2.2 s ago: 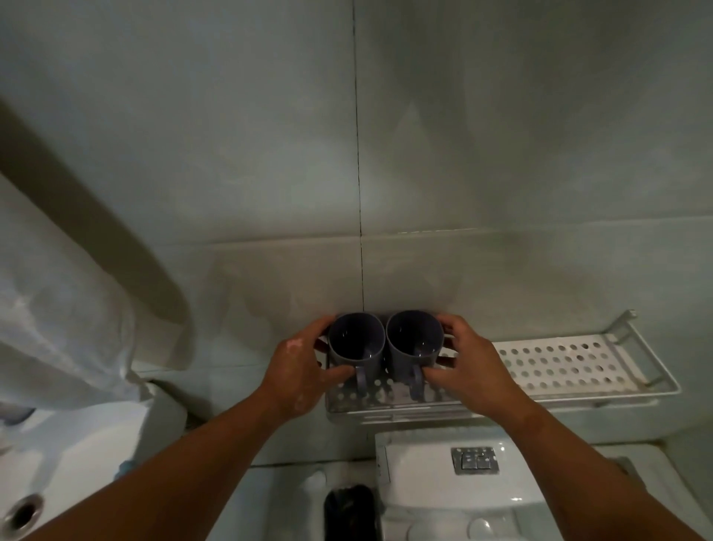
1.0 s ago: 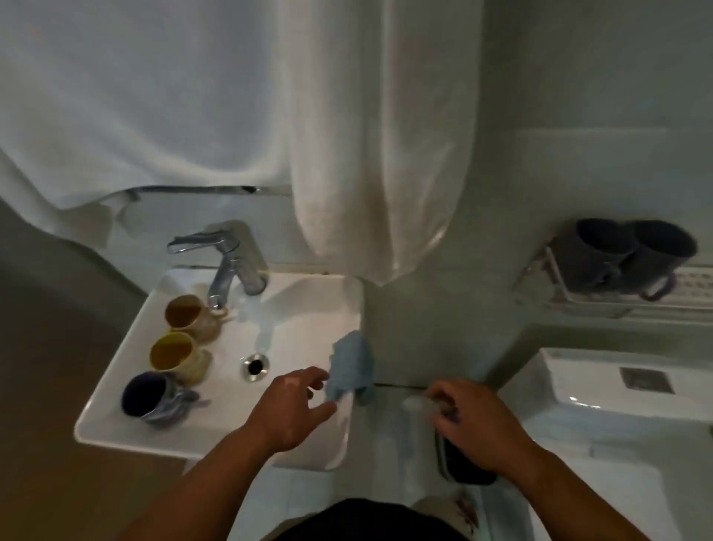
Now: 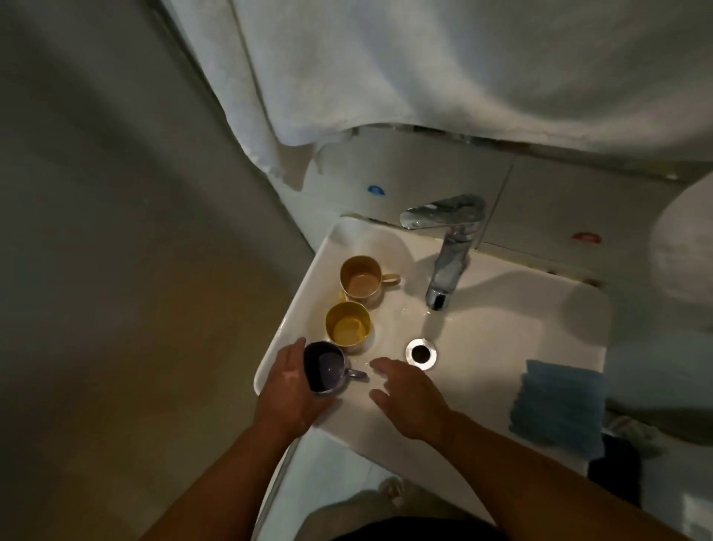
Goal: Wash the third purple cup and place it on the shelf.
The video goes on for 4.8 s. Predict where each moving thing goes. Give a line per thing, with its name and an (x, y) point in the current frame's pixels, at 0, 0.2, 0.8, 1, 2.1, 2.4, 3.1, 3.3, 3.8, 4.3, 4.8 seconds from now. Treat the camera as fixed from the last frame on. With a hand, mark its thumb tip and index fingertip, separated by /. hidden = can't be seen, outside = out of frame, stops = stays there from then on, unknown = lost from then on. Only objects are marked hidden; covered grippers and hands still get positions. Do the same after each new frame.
purple mug: (328, 368) (330, 368) (366, 372) (346, 365) (373, 385) (404, 398) (441, 363) (424, 353) (405, 336) (416, 337) (416, 334)
left hand: (344, 393)/(310, 342) (348, 387)/(323, 347) (393, 396)/(368, 362) (370, 387)/(346, 351) (387, 412)/(367, 354) (426, 430)/(402, 368) (408, 394)/(402, 334) (402, 391)/(404, 338) (391, 357)/(393, 314) (405, 350)/(406, 310) (401, 353)/(405, 310)
right hand: (370, 390)/(371, 362) (358, 384)/(358, 374) (397, 375)/(392, 379) (380, 363)/(376, 365) (398, 380)/(383, 346) (435, 392)/(423, 383) (473, 380)/(460, 366) (456, 375)/(444, 373) (465, 317)/(477, 295) (399, 221)/(425, 210) (405, 211)/(430, 205)

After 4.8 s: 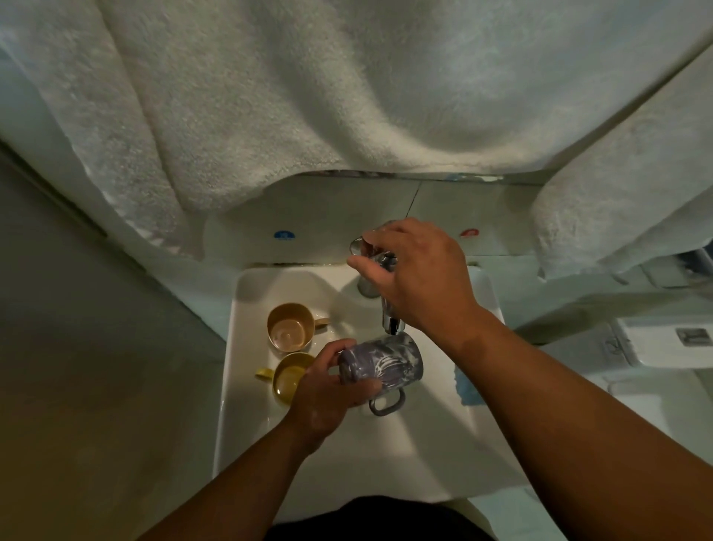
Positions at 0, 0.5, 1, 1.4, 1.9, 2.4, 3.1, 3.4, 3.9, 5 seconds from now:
purple mug: (381, 364) (382, 364) (376, 367) (376, 371) (375, 367) (373, 364) (372, 361) (372, 364) (377, 361) (394, 352)
left hand: (380, 390)/(359, 345) (379, 392)/(358, 347) (376, 402)/(350, 348) (374, 406)/(356, 345) (376, 404)/(356, 340) (375, 400)/(353, 337) (368, 399)/(351, 336) (364, 401)/(352, 337) (374, 395)/(362, 332) (383, 355)/(380, 321)
right hand: (351, 254)/(366, 241) (353, 251)/(367, 239) (412, 339)/(404, 364) (403, 340)/(398, 362) (387, 342)/(389, 352) (378, 350)/(383, 348) (399, 338)/(397, 360) (394, 338)/(385, 354) (387, 340)/(385, 353) (423, 339)/(414, 356)

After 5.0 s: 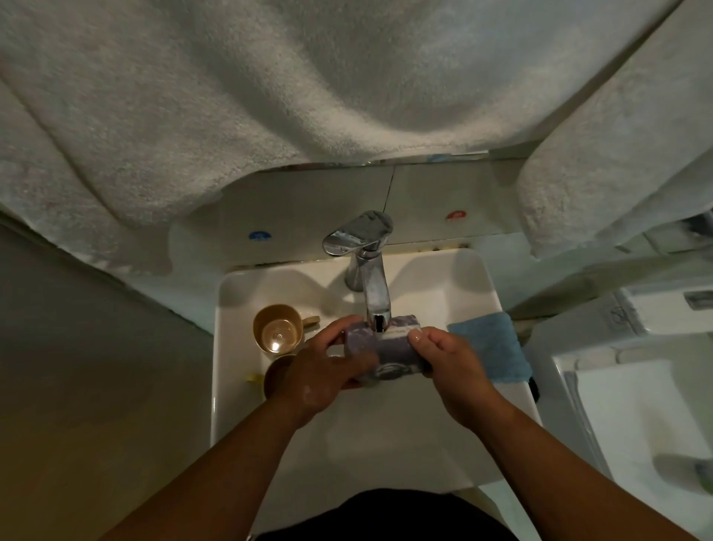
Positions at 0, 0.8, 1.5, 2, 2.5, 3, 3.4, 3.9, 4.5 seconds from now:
purple mug: (383, 348) (379, 348) (371, 350) (374, 350) (384, 348) (374, 356) (364, 355) stops
left hand: (372, 353)/(366, 318) (374, 368)/(366, 321) (369, 352)/(360, 322) (372, 349)/(365, 319) (369, 352)/(367, 320) (364, 356)/(360, 328) (373, 385)/(354, 334) (372, 387)/(355, 341) (383, 390)/(359, 335)
right hand: (413, 332)/(405, 351) (404, 337)/(400, 351) (392, 359)/(383, 350) (395, 363)/(386, 351) (406, 355)/(400, 347) (398, 353)/(385, 352) (377, 339)/(376, 347) (363, 357)/(373, 352) (362, 360)/(372, 349)

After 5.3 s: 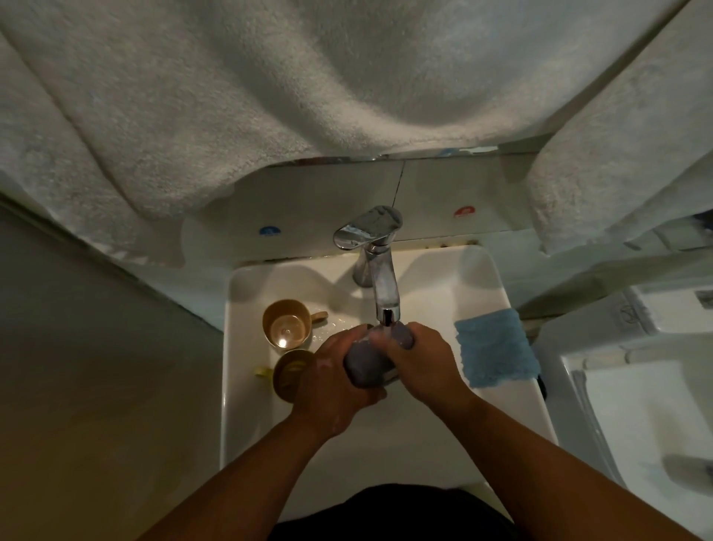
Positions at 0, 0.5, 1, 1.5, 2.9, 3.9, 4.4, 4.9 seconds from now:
purple mug: (375, 356) (370, 353) (360, 360) (367, 354) (372, 350) (364, 351) (375, 348) (385, 344)
left hand: (389, 395)/(365, 326) (377, 387)/(355, 322) (367, 382)/(352, 334) (370, 379)/(351, 323) (377, 385)/(351, 330) (357, 373)/(342, 322) (371, 360)/(352, 319) (383, 361)/(365, 318)
right hand: (370, 328)/(389, 348) (392, 328)/(382, 342) (387, 355)/(374, 354) (397, 330)/(387, 352) (376, 339)/(381, 337) (395, 330)/(378, 340) (388, 340)/(380, 337) (399, 342)/(391, 331)

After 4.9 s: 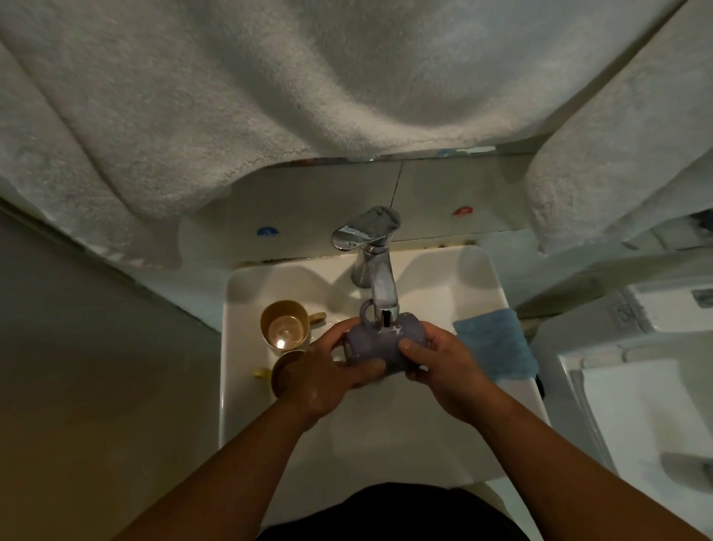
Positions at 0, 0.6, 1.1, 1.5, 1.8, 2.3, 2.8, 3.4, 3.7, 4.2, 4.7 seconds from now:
purple mug: (383, 345) (377, 348) (373, 348) (372, 350) (370, 351) (369, 354) (371, 359) (371, 359) (375, 355) (387, 353) (376, 352)
left hand: (382, 362)/(364, 319) (387, 377)/(367, 331) (382, 380)/(363, 335) (387, 383)/(364, 325) (388, 383)/(365, 321) (371, 390)/(361, 327) (368, 392)/(361, 328) (362, 340)/(357, 325) (355, 329)/(358, 322) (389, 360)/(378, 326) (394, 380)/(370, 327)
right hand: (398, 342)/(390, 332) (400, 324)/(393, 337) (377, 340)/(382, 338) (380, 329)/(387, 341) (373, 334)/(384, 342) (393, 339)/(383, 350) (394, 324)/(381, 341) (387, 342)/(371, 343) (394, 336)/(379, 336) (395, 330)/(390, 333) (389, 331)/(384, 337)

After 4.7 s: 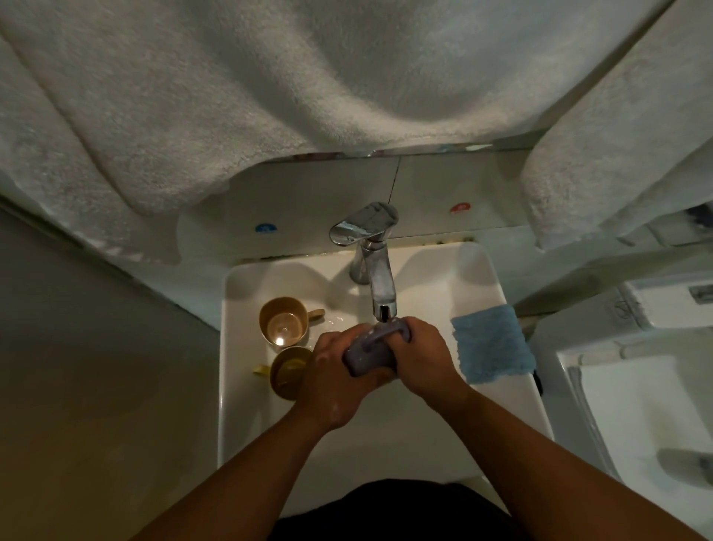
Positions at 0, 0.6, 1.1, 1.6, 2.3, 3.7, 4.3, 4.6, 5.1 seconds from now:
purple mug: (374, 348) (368, 346) (390, 343) (386, 334) (379, 335) (367, 343) (364, 341) (360, 340) (373, 343)
left hand: (393, 375)/(369, 323) (388, 374)/(362, 323) (372, 326)/(375, 314) (384, 335)/(373, 309) (365, 320)/(367, 306) (365, 335)/(350, 308) (362, 334)/(348, 305) (362, 339)/(346, 306) (373, 342)/(356, 307)
right hand: (387, 327)/(383, 333) (385, 323)/(381, 330) (409, 319)/(402, 318) (412, 350)/(394, 325) (374, 340)/(383, 334) (377, 346)/(371, 340) (366, 351)/(376, 344) (380, 330)/(382, 343) (396, 315)/(389, 337)

